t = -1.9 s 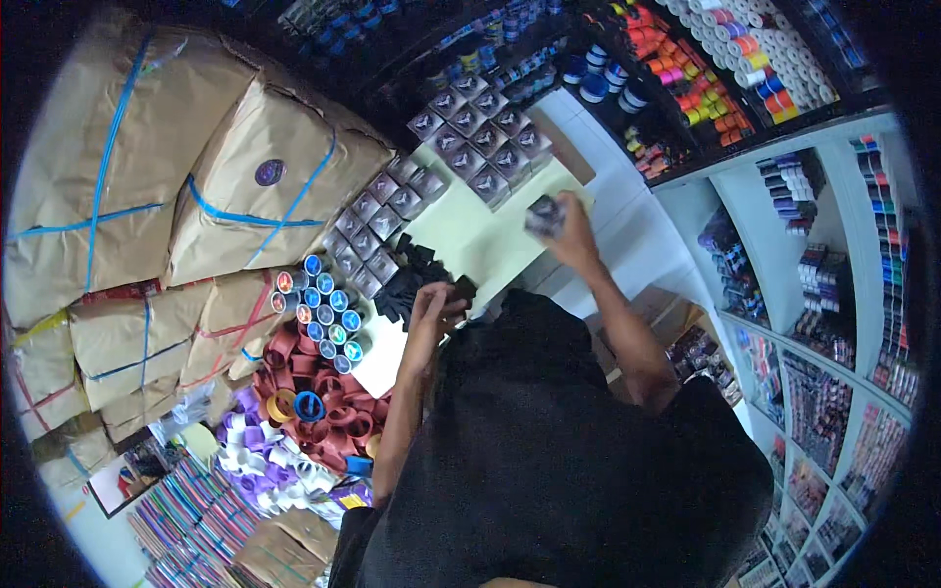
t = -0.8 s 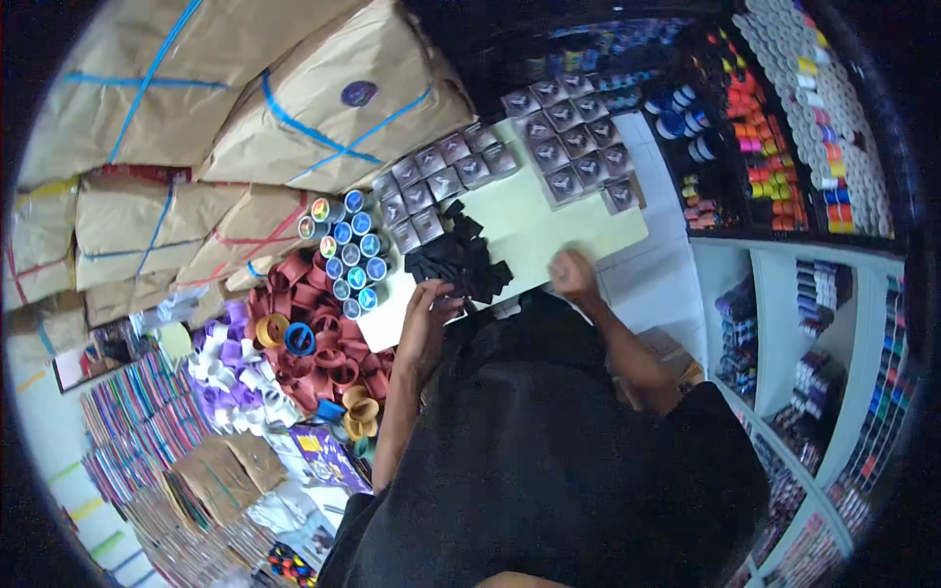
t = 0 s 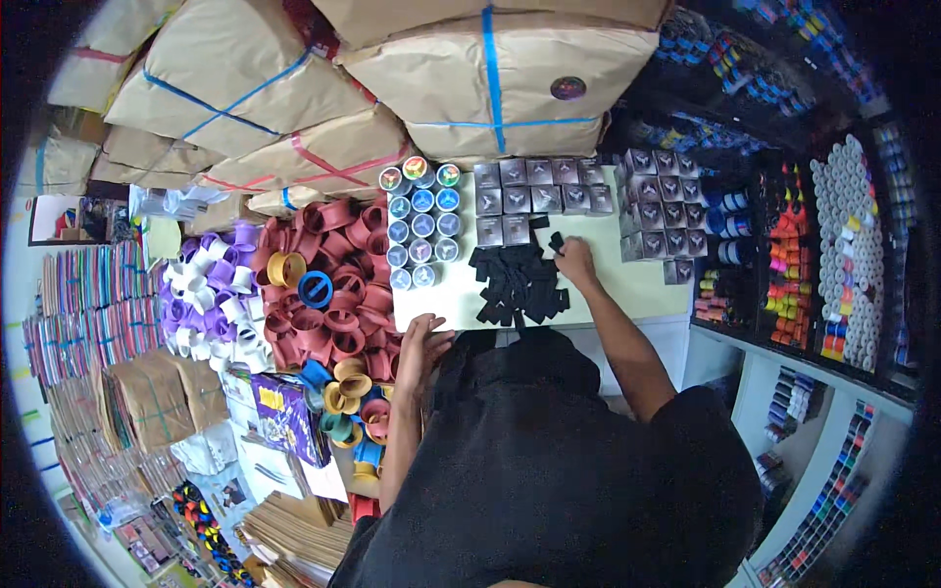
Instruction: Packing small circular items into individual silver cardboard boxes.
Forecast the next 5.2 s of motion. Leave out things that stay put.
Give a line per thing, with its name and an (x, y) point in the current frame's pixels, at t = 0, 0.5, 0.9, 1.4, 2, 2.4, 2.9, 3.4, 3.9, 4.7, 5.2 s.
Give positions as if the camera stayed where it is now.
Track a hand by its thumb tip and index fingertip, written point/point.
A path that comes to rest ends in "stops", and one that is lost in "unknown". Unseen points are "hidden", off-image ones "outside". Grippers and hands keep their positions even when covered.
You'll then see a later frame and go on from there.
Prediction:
silver cardboard box: (575, 198) (575, 198) (572, 197) (451, 267) (389, 322) (405, 332) (522, 334) (574, 334) (586, 343) (592, 353) (585, 357)
small black rectangular piece: (557, 243) hidden hidden hidden (446, 343) (460, 353) (565, 348) (641, 341) (657, 347) (658, 364) (651, 360)
left hand: (422, 317)/(432, 315) (398, 299)/(411, 294) (400, 289)/(409, 284) (468, 302)/(445, 247) (374, 325)/(414, 276) (402, 328)/(423, 284) (536, 345)/(533, 298) (580, 335)/(568, 294) (595, 349)/(583, 309) (597, 376)/(588, 326) (591, 374)/(584, 326)
right hand: (556, 254)/(563, 250) (576, 208)/(580, 184) (580, 212)/(585, 184) (489, 266)/(492, 277) (410, 356)/(413, 295) (438, 357)/(436, 309) (544, 354)/(557, 322) (602, 337)/(608, 323) (614, 350)/(617, 343) (620, 363)/(627, 362) (612, 366)/(615, 356)

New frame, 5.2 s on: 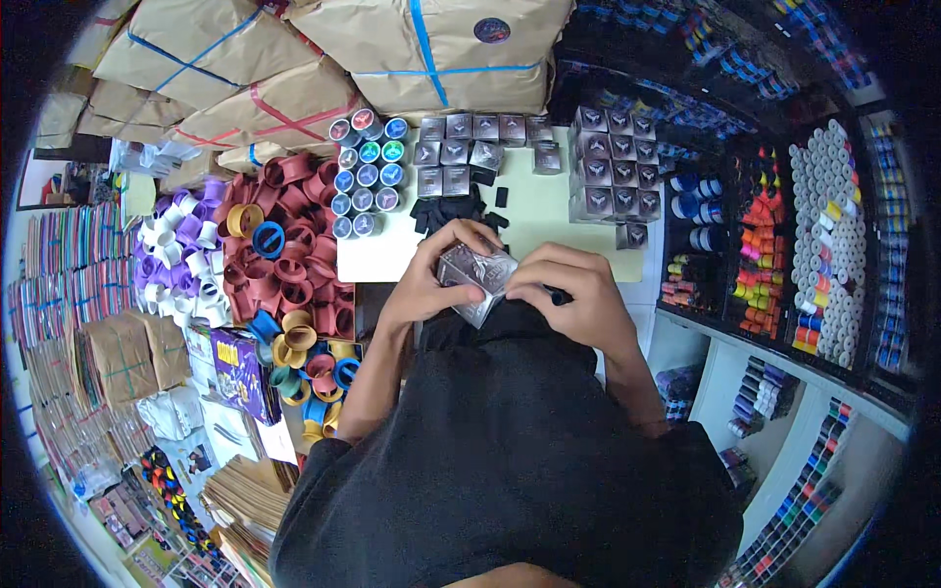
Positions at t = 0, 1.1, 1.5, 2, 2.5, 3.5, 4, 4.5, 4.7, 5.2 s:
silver cardboard box: (476, 281) (445, 232) (454, 223) (441, 231) (404, 220) (360, 226) (357, 230) (341, 255) (328, 262) (284, 264)
small black rectangular piece: (560, 295) (566, 291) (555, 278) (540, 261) (436, 251) (413, 236) hidden hidden hidden hidden
left hand: (487, 304)/(488, 255) (401, 229)/(420, 210) (447, 237)/(414, 187) (462, 255)/(415, 212) (399, 236)/(384, 218) (326, 241)/(322, 245) (324, 239)/(320, 220) (308, 278)/(330, 212) (294, 289)/(313, 219) (261, 273)/(291, 246)
right hand: (514, 298)/(515, 286) (511, 288)/(519, 247) (510, 258)/(490, 242) (502, 239)/(512, 216) (400, 240)/(429, 190) (389, 218)/(393, 213) (387, 220)/(388, 216) (371, 256)/(365, 258) (360, 243)/(353, 251) (382, 127)/(389, 106)

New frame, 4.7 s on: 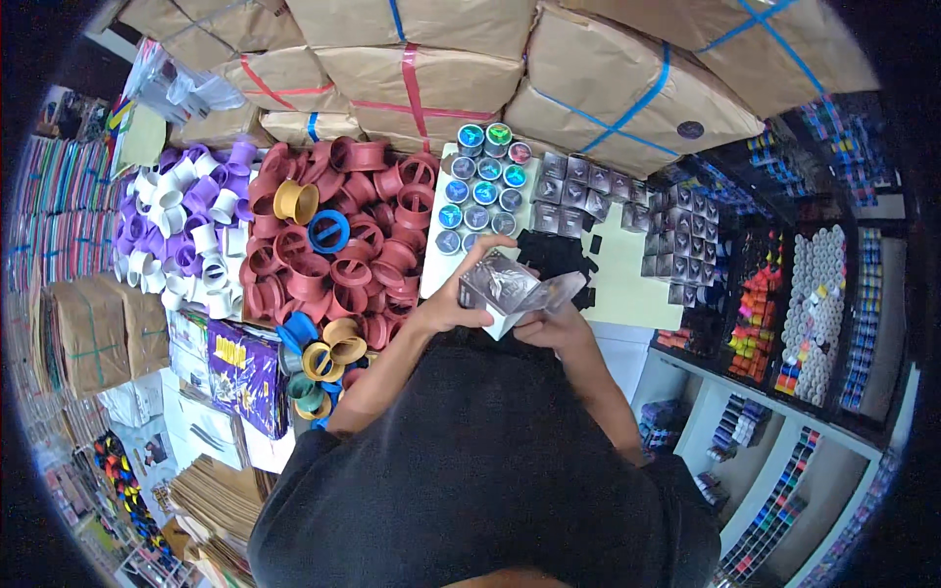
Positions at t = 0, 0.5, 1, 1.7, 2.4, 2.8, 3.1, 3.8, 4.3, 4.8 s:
silver cardboard box: (503, 291) (411, 276) (422, 271) (603, 277) (631, 303) (619, 299) (601, 292) (537, 258) (521, 258) (519, 264)
round spool with holographic label: (498, 135) (508, 134) (522, 139) (658, 289) (668, 311) (621, 298) (604, 292) (547, 256) (540, 258) (540, 265)
small black rectangular piece: hidden hidden hidden (686, 302) (698, 323) (702, 303) (651, 282) (591, 256) (567, 237) (549, 243)
left hand: (491, 322)/(504, 242) (379, 281)/(418, 255) (391, 279)/(422, 254) (591, 264)/(605, 248) (609, 302)/(634, 284) (583, 304)/(622, 272) (572, 281)/(611, 265) (501, 242)/(524, 223) (504, 249)/(517, 227) (492, 244)/(518, 227)
right hand: (524, 275)/(516, 282) (507, 147)/(519, 127) (517, 154)/(529, 131) (644, 317)/(665, 261) (663, 330)/(673, 300) (699, 300)/(682, 288) (655, 282)/(666, 268) (577, 244)/(583, 233) (554, 237)/(561, 224) (562, 243)/(565, 231)

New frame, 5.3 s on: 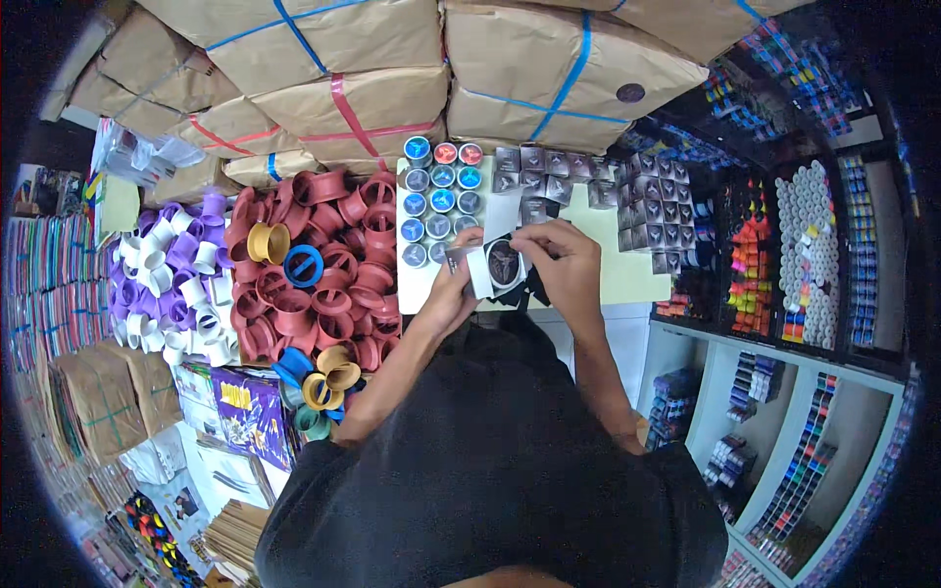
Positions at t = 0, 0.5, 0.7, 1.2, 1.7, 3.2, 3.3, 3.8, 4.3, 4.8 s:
silver cardboard box: (490, 266) (578, 274) (600, 254) (639, 271) (636, 264) (483, 265) (480, 263) (462, 263) stops
round spool with holographic label: (503, 263) (564, 272) (572, 252) (600, 271) (595, 279) hidden hidden hidden hidden hidden
left hand: (465, 249)/(484, 230) (540, 255)/(544, 235) (538, 242)/(561, 228) (559, 276)/(593, 249) (563, 256)/(582, 250) (461, 231)/(478, 240) (459, 231)/(479, 243) (479, 270)/(465, 242) (500, 291)/(463, 237) (501, 289)/(459, 234)
right hand: (519, 242)/(521, 234) (576, 246)/(575, 225) (613, 226)/(589, 224) (604, 254)/(606, 210) (621, 266)/(601, 240) (493, 286)/(501, 232) (492, 286)/(501, 230) (491, 282)/(493, 235) (489, 287)/(493, 241) (491, 277)/(491, 238)

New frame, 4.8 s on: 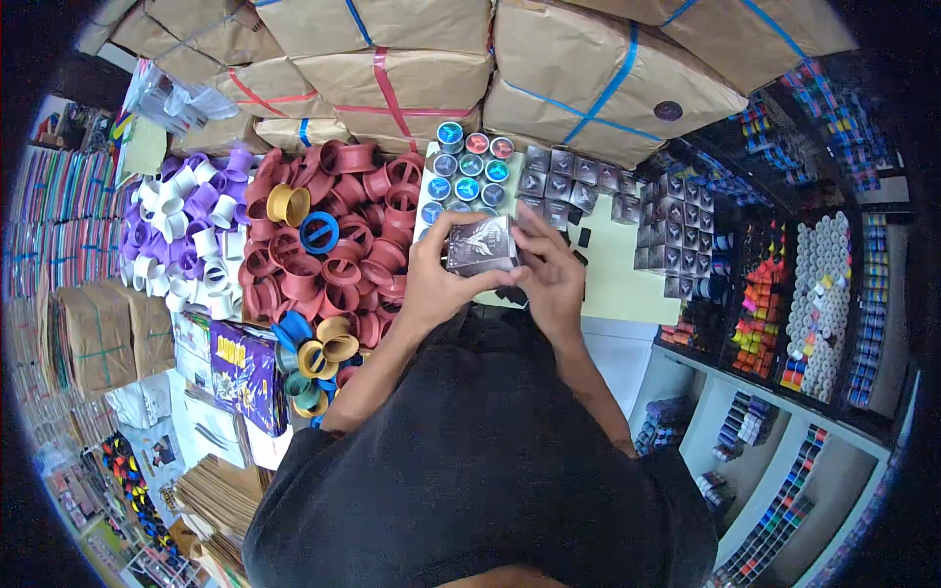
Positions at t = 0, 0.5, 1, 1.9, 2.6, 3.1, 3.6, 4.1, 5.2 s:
silver cardboard box: (481, 245) (502, 246) (584, 281) (666, 296) (665, 284) stops
silver cardboard box: (625, 209) (625, 209) (625, 209) (625, 209) (625, 209) (625, 209) (625, 209) (625, 209) (507, 250)
small black rectangular piece: (584, 237) (584, 237) (584, 237) (584, 237) (584, 237) (584, 237) (584, 237) (581, 235) (547, 246)
left hand: (513, 281)/(479, 220) (498, 269)/(471, 220) (549, 299)/(544, 261) (592, 295)/(589, 278) (596, 304)/(593, 285) (597, 305)/(592, 286) (582, 299)/(575, 282) (514, 303)/(505, 287) (507, 273)/(506, 219)
right hand: (505, 267)/(510, 229) (497, 252)/(501, 236) (556, 291)/(573, 279) (637, 299)/(642, 310) (646, 282)/(638, 293) (658, 289)/(660, 296) (645, 282)/(645, 282) (573, 239)/(581, 229) (513, 276)/(521, 220)

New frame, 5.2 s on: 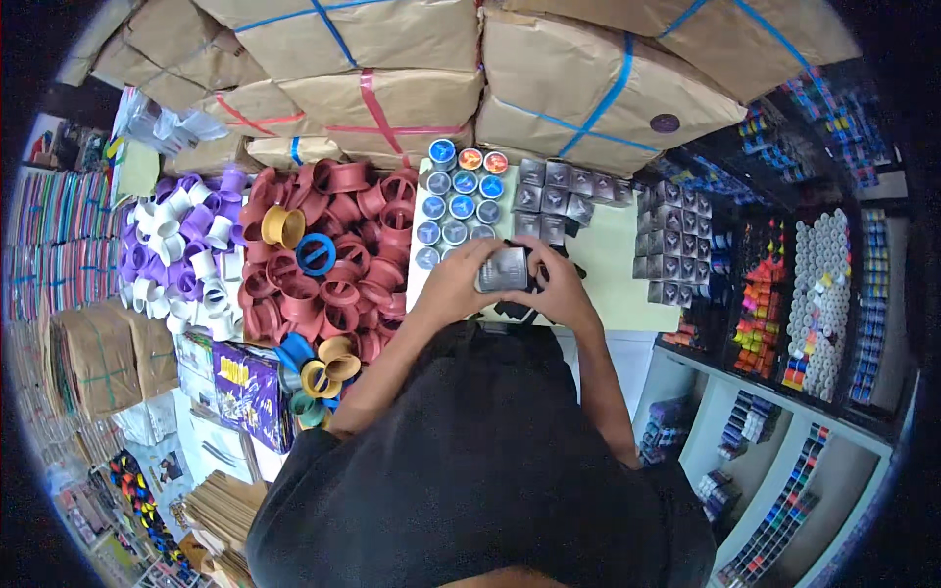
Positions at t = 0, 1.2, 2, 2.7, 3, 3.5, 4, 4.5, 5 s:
silver cardboard box: (503, 270) (491, 291) (554, 334) (614, 375) (623, 366) (596, 307) (584, 309) (548, 290) (538, 255)
small black rectangular piece: (543, 270) hidden hidden (696, 348) (710, 349) (698, 328) (670, 307) (624, 280) (575, 278)
left hand: (504, 297)/(500, 243) (487, 326)/(474, 263) (553, 366)/(566, 319) (614, 400)/(635, 354) (626, 391)/(642, 344) (622, 328)/(616, 278) (597, 317)/(589, 285) (530, 290)/(523, 285) (521, 266)/(513, 262)
right hand: (510, 299)/(516, 243) (482, 319)/(492, 262) (577, 361)/(581, 314) (653, 368)/(654, 359) (666, 362)/(671, 349) (655, 323)/(658, 315) (630, 299)/(633, 277) (585, 265)/(602, 232) (535, 265)/(570, 238)

